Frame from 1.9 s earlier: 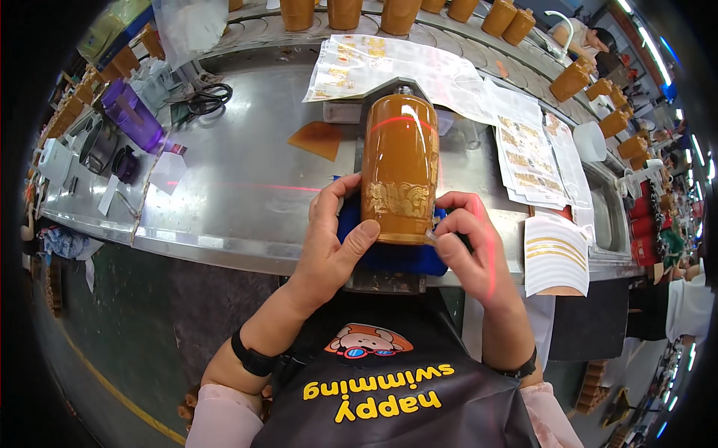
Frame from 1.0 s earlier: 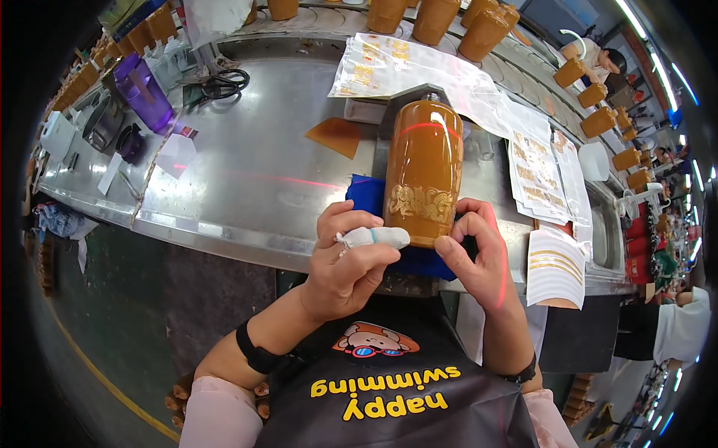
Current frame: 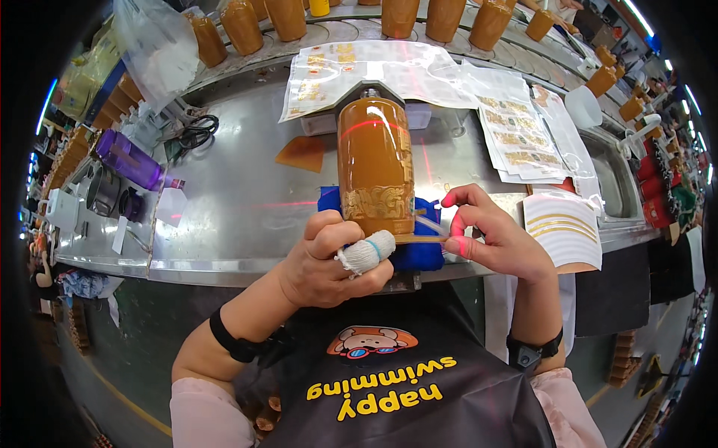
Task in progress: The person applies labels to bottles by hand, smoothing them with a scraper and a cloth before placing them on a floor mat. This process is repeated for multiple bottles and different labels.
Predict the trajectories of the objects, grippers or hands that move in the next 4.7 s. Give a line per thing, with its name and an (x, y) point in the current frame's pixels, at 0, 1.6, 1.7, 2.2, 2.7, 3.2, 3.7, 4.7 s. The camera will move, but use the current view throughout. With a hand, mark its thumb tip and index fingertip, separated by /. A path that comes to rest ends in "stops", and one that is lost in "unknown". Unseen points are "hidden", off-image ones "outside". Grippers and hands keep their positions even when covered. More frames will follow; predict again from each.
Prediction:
thin gold decal strip: (413, 239) (410, 238) (411, 238) (408, 237) (401, 238) (407, 238) (392, 238) (414, 237)
left hand: (371, 270)/(384, 273) (362, 264)/(374, 264) (362, 262)/(375, 262) (360, 270)/(370, 267) (355, 267)/(367, 266) (356, 265)/(371, 267) (368, 248)/(347, 219) (370, 268)/(388, 269)
right hand: (445, 253)/(456, 241) (450, 250)/(458, 249) (451, 249)/(458, 249) (445, 242)/(452, 246) (438, 242)/(445, 242) (445, 244)/(457, 243) (447, 236)/(459, 239) (445, 235)/(457, 239)

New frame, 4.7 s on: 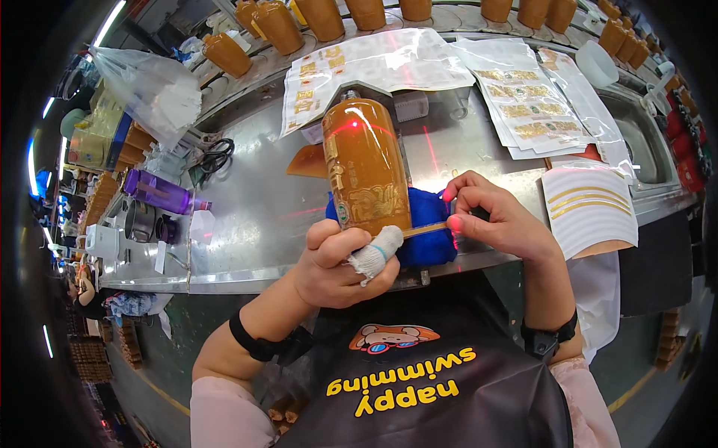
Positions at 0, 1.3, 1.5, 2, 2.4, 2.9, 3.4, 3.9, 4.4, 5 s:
thin gold decal strip: (418, 231) (418, 229) (405, 231) (406, 238) (410, 233) (397, 233) (391, 234) (385, 236) (377, 239) (385, 237)
dark green scraper: (478, 213) (468, 216) (463, 217) (478, 224) (467, 218) hidden hidden hidden (448, 236) (444, 247)
left hand: (378, 265)/(393, 266) (382, 261)/(396, 262) (368, 262)/(381, 260) (372, 243)/(371, 258) (366, 262)/(379, 268) (367, 264)/(378, 267) (383, 264)/(404, 260) (378, 267)/(398, 259) (378, 240)/(360, 200) (373, 238)/(374, 223)
right hand: (450, 226)/(467, 228) (440, 232)/(445, 227) (433, 235)/(440, 225) (443, 244)/(460, 235) (437, 233)/(446, 228) (424, 232)/(437, 227) (422, 235)/(433, 226) (423, 234)/(436, 227) (445, 216)/(434, 197) (433, 236)/(425, 218)

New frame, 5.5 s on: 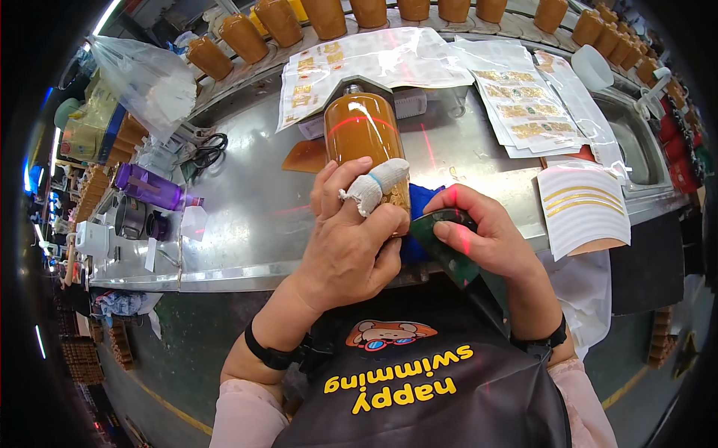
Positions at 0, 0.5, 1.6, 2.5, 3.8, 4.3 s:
dark green scraper: (448, 243) (448, 242) (458, 213) (449, 231) (451, 225) (460, 215)
left hand: (388, 239)/(397, 229) (389, 241)/(398, 228) (393, 234)/(332, 168) (364, 233)/(332, 172) (392, 240)/(340, 172) (370, 228)/(329, 167)
right hand: (438, 231)/(430, 214) (438, 230)/(430, 214) (452, 226)/(435, 199) (417, 240)/(428, 235) (420, 230)/(431, 228) (438, 216)/(436, 206)

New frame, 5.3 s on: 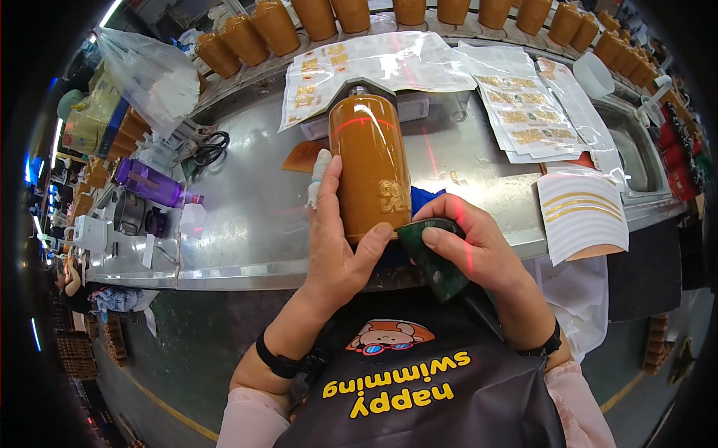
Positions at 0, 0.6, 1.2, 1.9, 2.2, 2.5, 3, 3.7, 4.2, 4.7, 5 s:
brown ceramic bottle: (369, 166) (368, 165) (371, 163) (372, 164) (369, 165) (368, 165) (370, 165) (359, 167) (352, 179) (322, 222) (318, 222)
thin gold decal strip: (361, 239) (384, 236) (384, 233) (385, 231) (380, 233) (374, 234) (375, 232) (360, 236) (360, 252) hidden hidden
dark green scraper: (433, 253) (437, 252) (443, 250) (454, 240) (431, 227) (419, 229) (421, 231) (407, 228) hidden hidden hidden
clear label with gold characters: hidden hidden hidden hidden hidden hidden hidden hidden hidden (575, 106) (590, 115)
left hand: (385, 226)/(336, 161) (371, 232)/(327, 173) (383, 258)/(401, 258) (349, 264)/(353, 247) (361, 244)/(343, 199) (388, 240)/(345, 181) (379, 238)/(339, 182) (364, 242)/(327, 190) (350, 251)/(310, 202) (321, 289)/(276, 243) (314, 287)/(270, 240)
right hand: (424, 236)/(417, 224) (429, 235)/(420, 224) (434, 230)/(427, 224) (443, 221)/(441, 214) (420, 207)/(425, 199) (409, 205)/(416, 199) (411, 207)/(419, 202) (405, 212)/(411, 199) (575, 114)/(558, 96) (591, 116)/(576, 109) (590, 115)/(589, 115)

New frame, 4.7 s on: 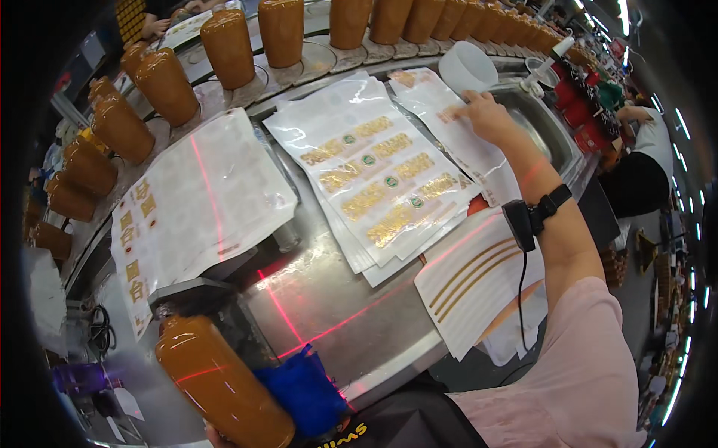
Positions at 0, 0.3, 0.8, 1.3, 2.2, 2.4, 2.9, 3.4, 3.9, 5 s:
brown ceramic bottle: (222, 384) (220, 384) (219, 376) (231, 367) (222, 387) (224, 386) (228, 379) (228, 381) (229, 379) (226, 375)
clear label with gold characters: (451, 114) (471, 117) (423, 118) (326, 222) (235, 380) (238, 381) (228, 362) (226, 363) (230, 360) (225, 351)
left hand: (257, 443)/(200, 420) (250, 445)/(194, 416) (255, 439)/(197, 413) (281, 422)/(208, 387) (238, 408)/(229, 401) (226, 407)/(215, 395) (209, 357)/(191, 338) (193, 365)/(170, 326) (200, 364)/(170, 320) (205, 377)/(167, 318)
right hand: (473, 121)/(453, 117) (471, 118)/(470, 117) (421, 110)/(423, 110) (336, 211)/(350, 195) (236, 387)/(245, 376) (238, 382)/(245, 372) (224, 362)/(222, 352) (217, 358)/(221, 332) (219, 353)/(227, 328) (226, 353)/(232, 321)

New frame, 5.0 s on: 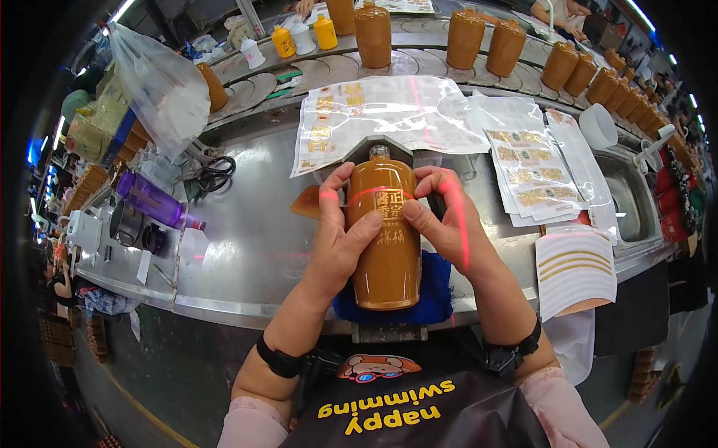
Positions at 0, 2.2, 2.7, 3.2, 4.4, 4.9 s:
brown ceramic bottle: (384, 232) (384, 234) (389, 236) (386, 234) (268, 369) (239, 426)
dark green scraper: hidden (429, 153) (386, 189) (463, 195) hidden hidden
left hand: (378, 216)/(353, 169) (385, 304)/(377, 270) (371, 310)/(347, 271) (394, 314)/(394, 274) (256, 370)/(241, 342) (229, 427)/(226, 431)
right hand: (402, 212)/(420, 192) (409, 185)/(412, 169) (387, 207)/(391, 192) (460, 182)/(463, 175) unknown

